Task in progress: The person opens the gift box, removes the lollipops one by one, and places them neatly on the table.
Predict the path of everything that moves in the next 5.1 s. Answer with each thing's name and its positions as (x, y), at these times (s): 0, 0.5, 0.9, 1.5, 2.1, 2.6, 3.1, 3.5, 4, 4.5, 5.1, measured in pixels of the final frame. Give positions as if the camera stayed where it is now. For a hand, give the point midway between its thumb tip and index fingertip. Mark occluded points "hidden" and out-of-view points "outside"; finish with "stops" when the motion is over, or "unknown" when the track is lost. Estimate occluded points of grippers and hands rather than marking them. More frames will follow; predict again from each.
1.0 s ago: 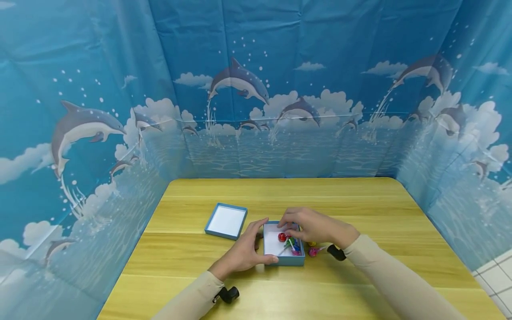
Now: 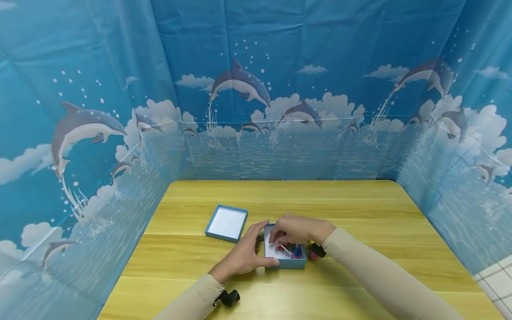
red lollipop: (278, 245) (280, 248) (280, 249) (277, 242) (284, 230) (299, 220) (317, 216) (327, 219) (332, 221) stops
right hand: (280, 245) (280, 241) (285, 249) (282, 244) (290, 232) (305, 222) (323, 218) (333, 218) (337, 223) (337, 223) (334, 218)

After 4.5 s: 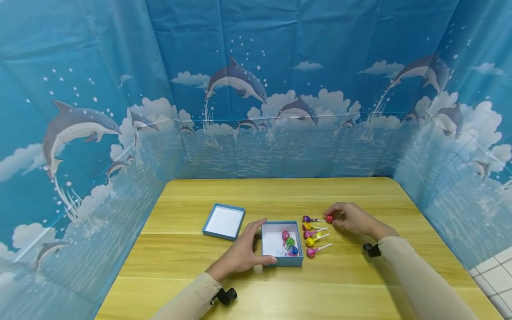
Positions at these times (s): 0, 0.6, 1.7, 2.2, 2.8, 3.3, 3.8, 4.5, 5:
blue lollipop: (294, 251) (294, 251) (294, 251) (294, 251) (294, 251) (292, 246) (292, 239) (294, 237) (296, 234)
right hand: (335, 220) (332, 215) (300, 231) (298, 241) (301, 247) (300, 240) (311, 238) (314, 238) (315, 234)

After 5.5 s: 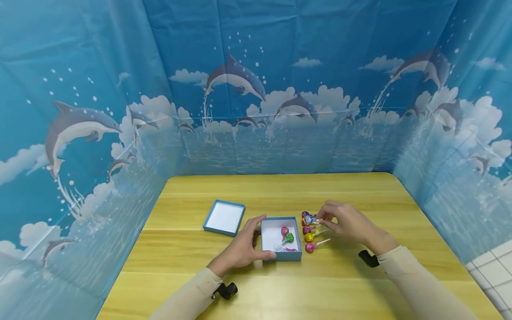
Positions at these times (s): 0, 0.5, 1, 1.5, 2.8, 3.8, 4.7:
blue lollipop: (309, 220) (324, 216) (332, 219) (332, 223) hidden hidden (331, 222)
right hand: (327, 222) (342, 220) (349, 223) (349, 225) (334, 220) (289, 234) (282, 246)

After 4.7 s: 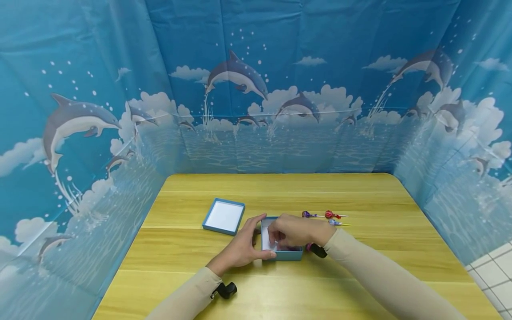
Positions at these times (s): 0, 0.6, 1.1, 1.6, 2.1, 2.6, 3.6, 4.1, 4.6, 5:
pink lollipop: (288, 246) (287, 245) (287, 231) (297, 225) (314, 222) (332, 224) (334, 232) stops
right hand: (282, 246) (292, 237) (308, 228) (321, 227) (338, 225) (355, 227) (356, 233) (355, 233) (354, 231) (350, 226)

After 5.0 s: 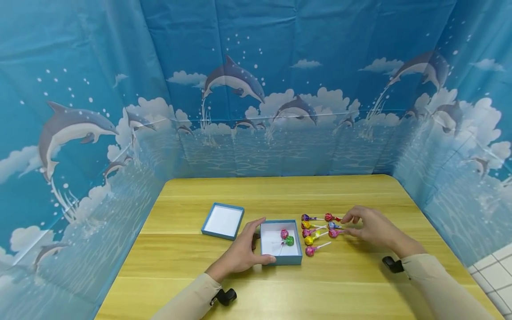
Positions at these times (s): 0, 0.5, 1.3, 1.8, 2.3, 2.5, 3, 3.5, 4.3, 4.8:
green lollipop: (290, 241) (290, 241) (290, 241) (287, 243) (281, 239) (279, 237) (279, 233) (283, 230) (301, 223) (316, 223)
right hand: (349, 229) (325, 227) (293, 241) (294, 246) (291, 246) (288, 243) (288, 235) (295, 233) (308, 220) (322, 220)

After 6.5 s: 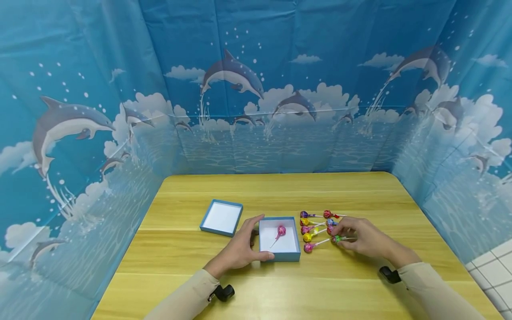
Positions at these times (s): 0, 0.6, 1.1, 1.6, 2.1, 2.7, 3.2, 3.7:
right hand: (342, 241) (340, 240) (341, 238) (335, 233) (309, 230) (289, 233) (282, 237) (281, 242)

